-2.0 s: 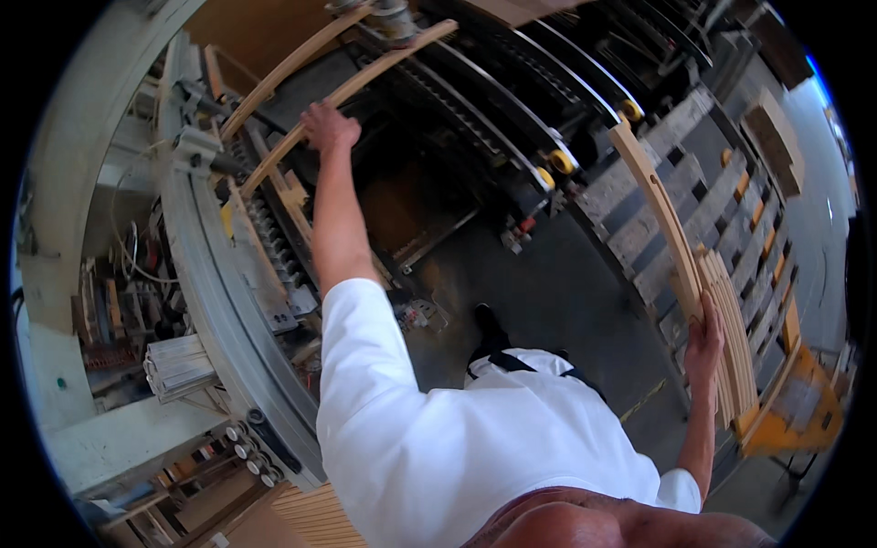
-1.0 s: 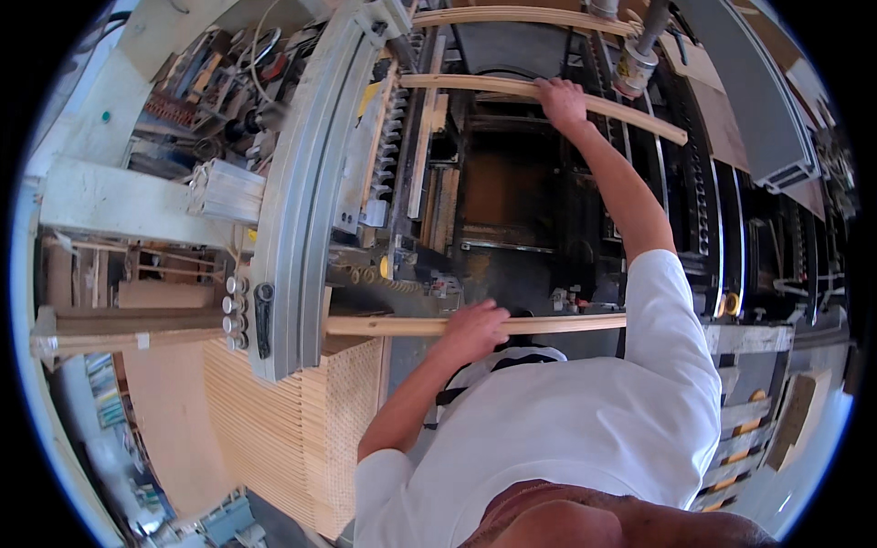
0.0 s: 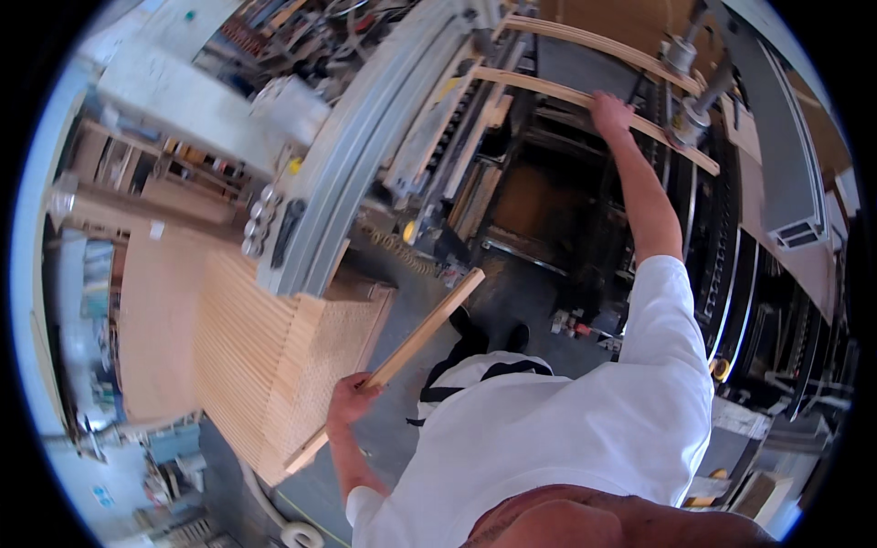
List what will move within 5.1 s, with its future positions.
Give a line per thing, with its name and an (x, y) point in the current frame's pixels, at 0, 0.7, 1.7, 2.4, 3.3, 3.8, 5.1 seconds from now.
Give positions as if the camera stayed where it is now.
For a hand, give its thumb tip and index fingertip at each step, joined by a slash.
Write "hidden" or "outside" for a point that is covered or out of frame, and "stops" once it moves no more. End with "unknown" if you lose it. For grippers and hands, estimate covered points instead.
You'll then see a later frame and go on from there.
curved wooden slat: (373, 382) (231, 406) hidden hidden hidden hidden hidden
curved wooden slat: (603, 107) (517, 150) (517, 150) (517, 150) (620, 112) (552, 252) (373, 377)
curved wooden slat: hidden hidden hidden (547, 545) (645, 429) (645, 187) (603, 107)
left hand: (380, 389)/(375, 379) (237, 412)/(243, 414) (271, 375)/(267, 365) (508, 420)/(514, 412) (602, 128)/(605, 104) (577, 305)/(584, 291) (375, 386)/(367, 372)
right hand: (597, 105)/(601, 97) (439, 261)/(439, 251) (487, 431)/(498, 421) (540, 540)/(547, 542) (630, 452)/(655, 432) (640, 194)/(633, 163) (591, 102)/(595, 92)

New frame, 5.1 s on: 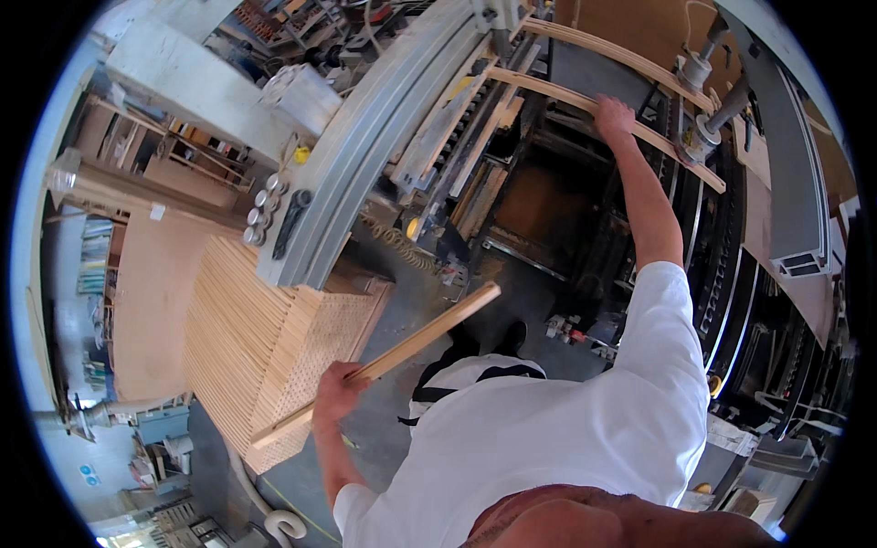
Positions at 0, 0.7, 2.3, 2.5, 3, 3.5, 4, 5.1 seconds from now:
curved wooden slat: (367, 373) (232, 398) hidden hidden hidden hidden hidden hidden
curved wooden slat: (612, 116) (621, 113) (621, 113) (621, 113) (621, 113) (591, 187) (495, 304) (302, 397)
curved wooden slat: hidden hidden outside outside (592, 523) (670, 300) (619, 139) (609, 112)
left hand: (368, 382)/(362, 368) (225, 405)/(226, 407) (492, 387)/(499, 378) (505, 371)/(511, 363) (593, 164)/(598, 140) (601, 201)/(606, 184) (495, 319)/(503, 295) (299, 417)/(301, 416)
right hand: (600, 111)/(605, 101) (433, 236)/(433, 225) outside outside (566, 546)/(582, 542) (677, 343)/(689, 318) (614, 144)/(610, 128) (588, 107)/(600, 88)

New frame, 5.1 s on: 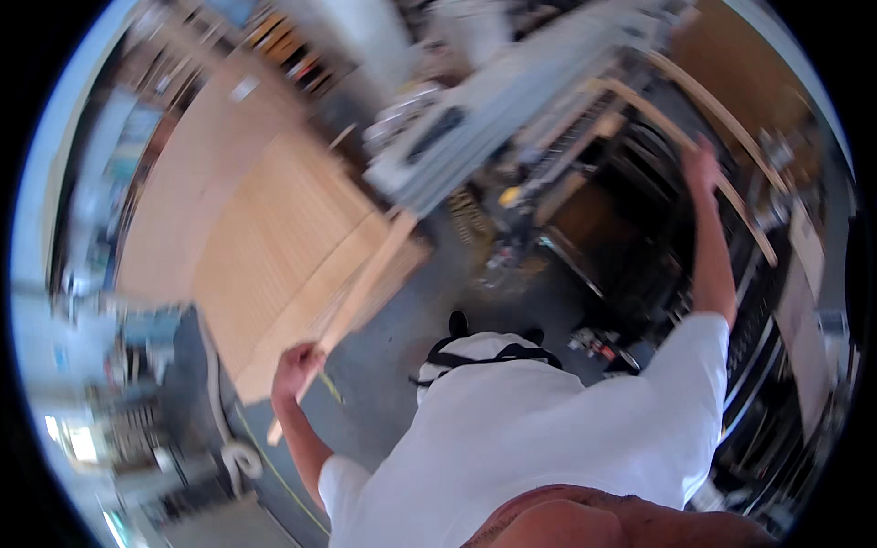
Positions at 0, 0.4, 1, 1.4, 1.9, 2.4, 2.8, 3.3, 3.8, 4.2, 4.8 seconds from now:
curved wooden slat: (333, 333) (227, 312) (224, 312) hidden hidden hidden hidden hidden hidden hidden hidden
curved wooden slat: (702, 158) (701, 158) (701, 158) (701, 158) (701, 158) (701, 158) (701, 158) (663, 253) (575, 296) (515, 285) (359, 352)
curved wooden slat: hidden hidden hidden hidden outside outside outside (727, 349) (705, 181) (698, 158) (698, 155)
left hand: (321, 355)/(322, 354) (232, 320)/(234, 317) (223, 299)/(224, 299) (312, 257)/(314, 246) (499, 368)/(508, 358) (568, 327)/(576, 318) (688, 182)/(695, 161) (661, 274)/(671, 261) (586, 326)/(597, 311) (512, 300)/(510, 280) (367, 356)/(365, 354)
right hand: (686, 145)/(699, 134) (541, 206)/(546, 193) (497, 309)/(506, 296) (539, 431)/(554, 428) outside outside outside (724, 359)/(736, 338) (690, 174)/(692, 162) (689, 155)/(693, 151) (691, 146)/(699, 138)

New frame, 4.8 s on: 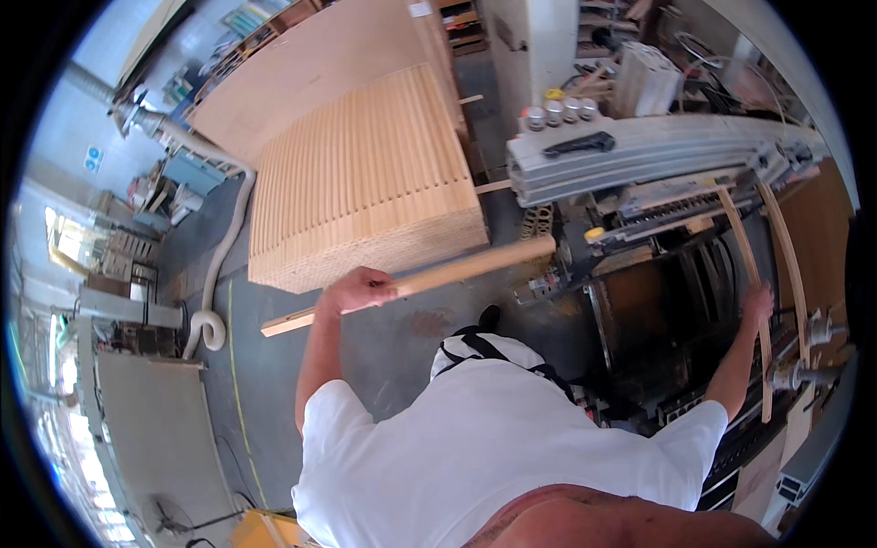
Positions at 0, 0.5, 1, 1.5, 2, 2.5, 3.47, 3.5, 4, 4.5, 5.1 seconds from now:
curved wooden slat: (391, 289) (275, 206) (291, 189) hidden hidden hidden hidden hidden hidden hidden hidden
curved wooden slat: (758, 295) (756, 305) (756, 305) (756, 305) (756, 305) (756, 305) (756, 305) (762, 303) (645, 369) (573, 328) (449, 298)
curved wooden slat: hidden hidden hidden hidden outside outside (565, 526) (580, 517) (735, 362) (760, 304) (759, 303)
left hand: (395, 296)/(393, 294) (273, 209)/(273, 210) (296, 167)/(294, 176) (289, 154)/(287, 151) (432, 328)/(442, 322) (448, 361)/(456, 357) (743, 312)/(762, 297) (745, 314)/(763, 300) (627, 398)/(641, 390) (550, 332)/(562, 316) (439, 310)/(440, 297)
right hand: (757, 283)/(766, 281) (660, 260)/(667, 254) (547, 334)/(555, 330) (501, 447)/(511, 446) outside outside (565, 526)/(583, 525) (576, 520)/(595, 518) (729, 344)/(736, 328) (751, 287)/(755, 282) (751, 288)/(757, 279)

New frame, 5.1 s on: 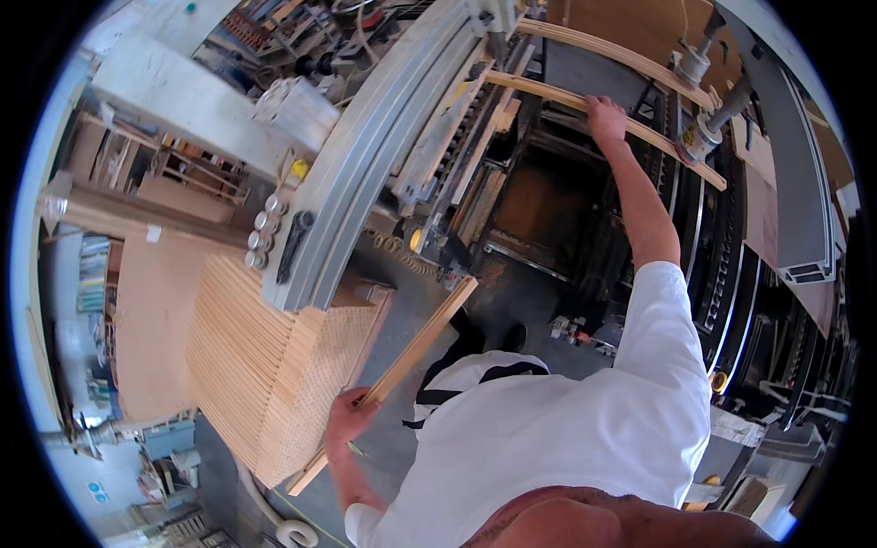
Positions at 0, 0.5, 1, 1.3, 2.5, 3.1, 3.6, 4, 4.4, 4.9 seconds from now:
curved wooden slat: (377, 392) (268, 448) (232, 423) (229, 418) hidden hidden hidden hidden hidden hidden
curved wooden slat: (610, 115) (614, 120) (614, 120) (614, 120) (614, 120) (614, 120) (595, 199) (529, 300) (483, 331) (385, 385)
curved wooden slat: hidden hidden hidden hidden outside (643, 499) (682, 274) (616, 147) (615, 119) (615, 118)
left hand: (380, 406)/(373, 394) (272, 455)/(276, 450) (229, 418)/(230, 420) (222, 403)/(228, 407) (500, 370)/(505, 357) (592, 160)/(594, 131) (605, 218)/(607, 201) (559, 326)/(563, 309) (484, 347)/(481, 325) (392, 389)/(386, 381)
right hand: (592, 111)/(589, 99) (556, 120)/(564, 111) (444, 283)/(443, 276) (481, 319)/(485, 311) outside (620, 523)/(639, 518) (692, 319)/(704, 289) (612, 146)/(605, 130) (608, 120)/(614, 116) (608, 118)/(614, 110)

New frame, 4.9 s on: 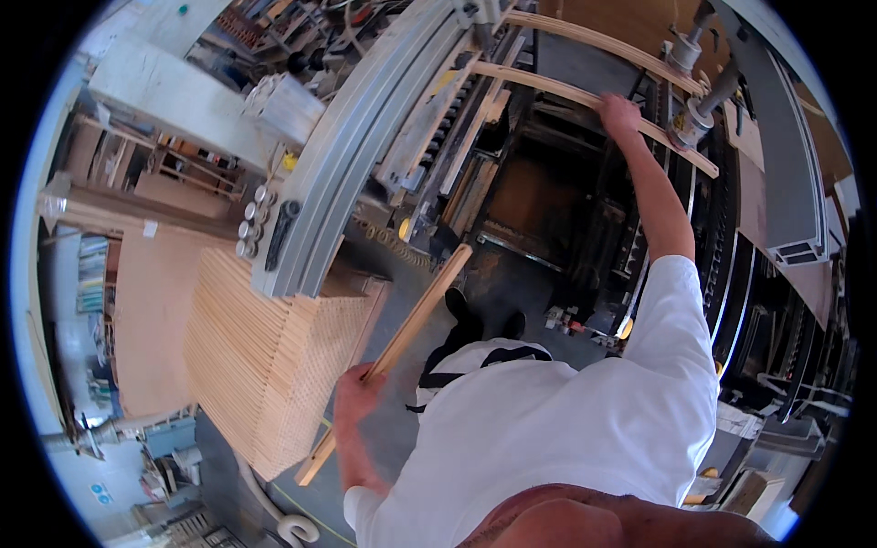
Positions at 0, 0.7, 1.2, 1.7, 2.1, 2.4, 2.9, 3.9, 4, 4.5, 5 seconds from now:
curved wooden slat: (377, 373) (233, 428) (228, 412) hidden hidden hidden hidden hidden hidden hidden hidden
curved wooden slat: (606, 107) (605, 108) (605, 108) (605, 108) (605, 108) (605, 108) (605, 108) (537, 288) (511, 299) (455, 321) (417, 331)
curved wooden slat: hidden hidden hidden hidden hidden (549, 537) (563, 532) (650, 197) (616, 159) (607, 109) (600, 104)
left hand: (384, 376)/(378, 369) (240, 436)/(244, 433) (223, 405)/(227, 409) (210, 404)/(207, 404) (312, 353)/(311, 342) (447, 369)/(453, 357) (550, 268)/(554, 256) (565, 311)/(576, 297) (544, 325)/(554, 308) (450, 338)/(448, 315) (421, 345)/(413, 327)
right hand: (599, 108)/(604, 100) (496, 165)/(502, 156) (456, 313)/(461, 304) (485, 359)/(490, 352) (592, 463)/(606, 461) (558, 522)/(565, 524) (553, 534)/(560, 533) (633, 189)/(625, 165) (593, 149)/(582, 130) (583, 100)/(584, 96) (574, 94)/(574, 92)

